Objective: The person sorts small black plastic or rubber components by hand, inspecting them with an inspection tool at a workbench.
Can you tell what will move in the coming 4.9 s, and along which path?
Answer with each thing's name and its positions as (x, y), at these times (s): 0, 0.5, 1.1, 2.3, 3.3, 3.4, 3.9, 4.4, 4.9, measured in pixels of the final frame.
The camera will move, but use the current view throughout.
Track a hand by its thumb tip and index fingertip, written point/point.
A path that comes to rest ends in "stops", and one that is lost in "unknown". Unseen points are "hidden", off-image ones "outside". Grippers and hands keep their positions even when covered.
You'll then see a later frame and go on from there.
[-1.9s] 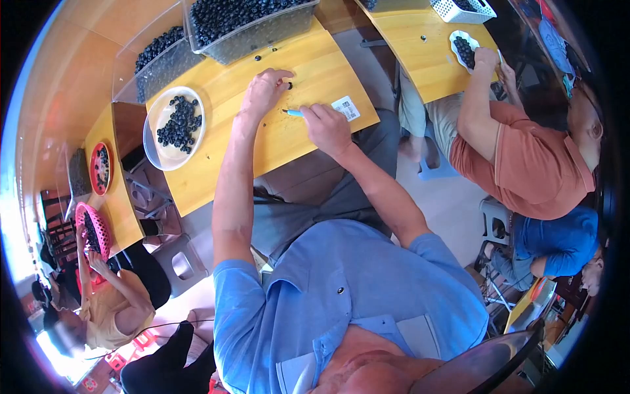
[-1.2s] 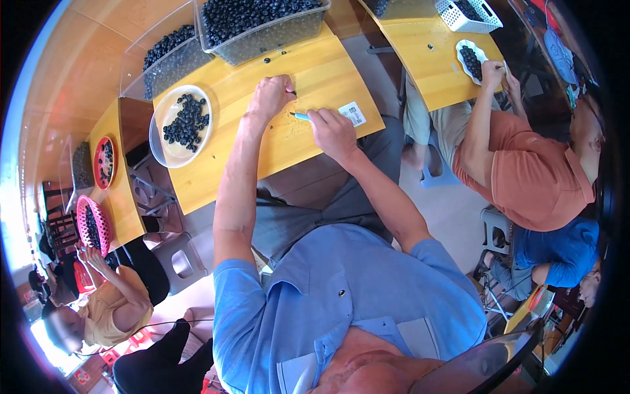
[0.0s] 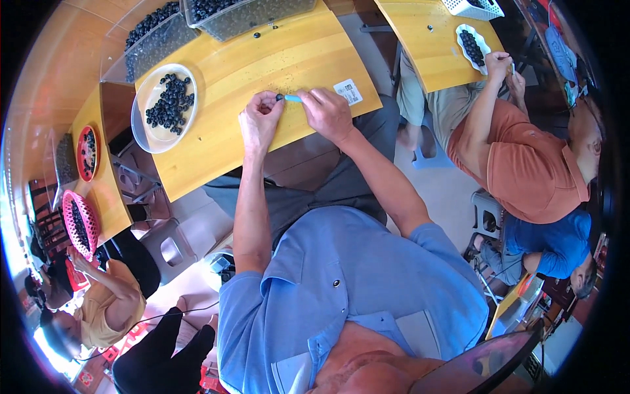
small black component: (280, 97) (275, 99) (275, 97) (278, 97) (162, 133) (152, 137) stops
left hand: (281, 99)/(275, 96) (278, 104)/(273, 97) (277, 101)/(272, 95) (277, 100)/(275, 94) (164, 162)/(163, 163) (170, 159)/(158, 161) (198, 40)/(193, 38) (265, 0)/outside outside

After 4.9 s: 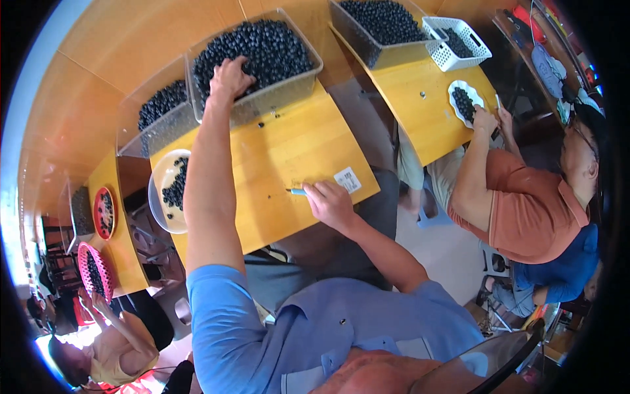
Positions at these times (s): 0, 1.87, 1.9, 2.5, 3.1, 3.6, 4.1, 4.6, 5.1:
blue-handled inspection tool: (298, 191) (306, 177) (307, 177) (308, 173) (306, 172) (303, 179) stops
handful of small black components: (232, 77) (269, 163) (268, 163) (271, 166) stops
small black component: hidden hidden hidden hidden hidden (256, 176) (252, 184) (270, 187) (282, 185)
left hand: (249, 79)/(244, 58) (286, 164)/(283, 159) (287, 164)/(283, 159) (280, 156)/(280, 148) (215, 157)/(226, 151) (257, 182)/(254, 173) (254, 187)/(249, 182) (268, 191)/(268, 182) (283, 190)/(278, 182)
right hand: (310, 193)/(306, 186) (314, 180)/(312, 175) (315, 180)/(313, 175) (314, 177)/(313, 172) (314, 177)/(312, 171) (313, 183)/(310, 177) stops

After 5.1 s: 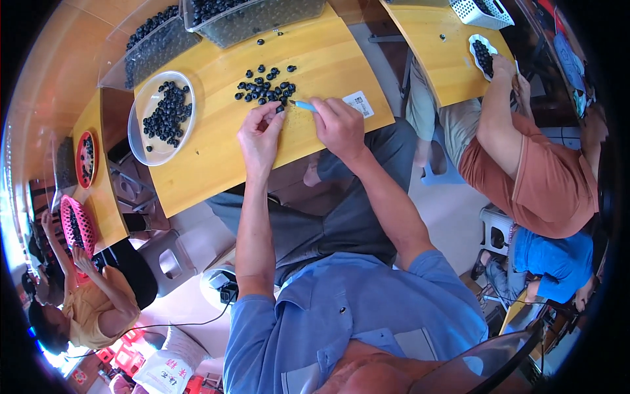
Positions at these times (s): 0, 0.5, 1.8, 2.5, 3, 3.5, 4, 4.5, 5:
small black component: (280, 108) (283, 110) (214, 113) hidden hidden hidden hidden hidden hidden
small black component: hidden hidden (257, 119) (251, 121) (277, 107) (282, 110) (281, 111) (282, 111) (242, 118)
left hand: (281, 114)/(276, 105) (286, 115)/(280, 108) (218, 117)/(209, 111) (257, 126)/(249, 119) (278, 112)/(273, 103) (285, 114)/(275, 99) (284, 113)/(269, 98) (285, 114)/(272, 100) (245, 120)/(240, 116)

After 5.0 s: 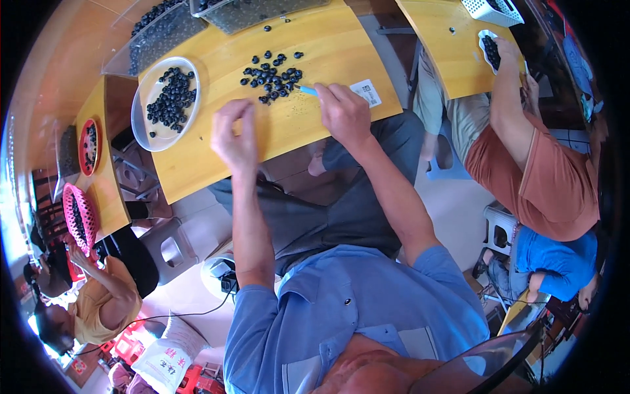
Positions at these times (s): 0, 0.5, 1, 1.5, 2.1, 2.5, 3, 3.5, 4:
small black component: (264, 99) (264, 99) (257, 104) (283, 98) (286, 99) (285, 102) hidden hidden hidden
left hand: (249, 106)/(244, 102) (234, 102)/(232, 92) (261, 107)/(254, 103) (287, 101)/(279, 100) (288, 102)/(280, 97) (286, 106)/(279, 98) (162, 104)/(151, 96) (275, 101)/(270, 93) (274, 105)/(270, 100)

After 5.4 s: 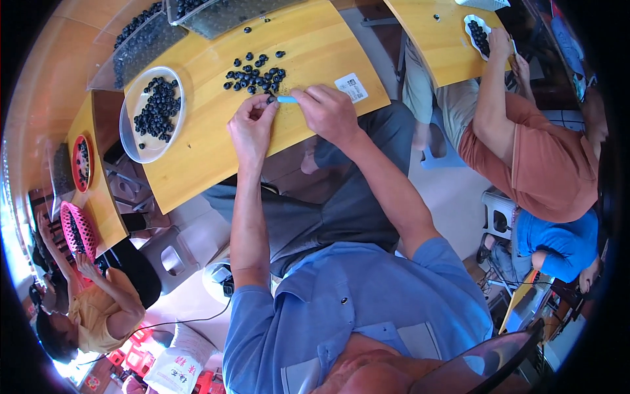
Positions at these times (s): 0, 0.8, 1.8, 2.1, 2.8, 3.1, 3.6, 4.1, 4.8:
small black component: (271, 99) (272, 99) (265, 100) (270, 99) (271, 100) (272, 103) (231, 103) hidden hidden
left hand: (275, 103)/(265, 98) (275, 102)/(266, 98) (267, 104)/(260, 98) (272, 104)/(264, 99) (271, 105)/(265, 99) (274, 107)/(269, 99) (237, 108)/(229, 103) (236, 108)/(230, 96) (272, 102)/(265, 95)

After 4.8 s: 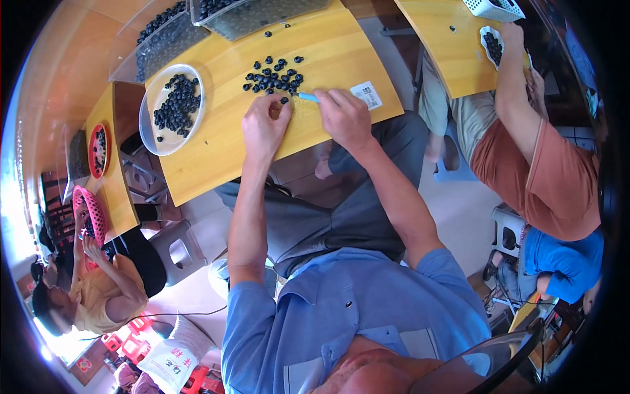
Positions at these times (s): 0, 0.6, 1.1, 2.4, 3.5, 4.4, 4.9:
small black component: (285, 100) (295, 111) (301, 101) (299, 100) (300, 104) hidden hidden
left hand: (289, 105)/(282, 98) (307, 109)/(300, 98) (305, 107)/(301, 97) (302, 103)/(296, 98) (303, 108)/(295, 102) (177, 100)/(166, 90) (271, 93)/(263, 90)

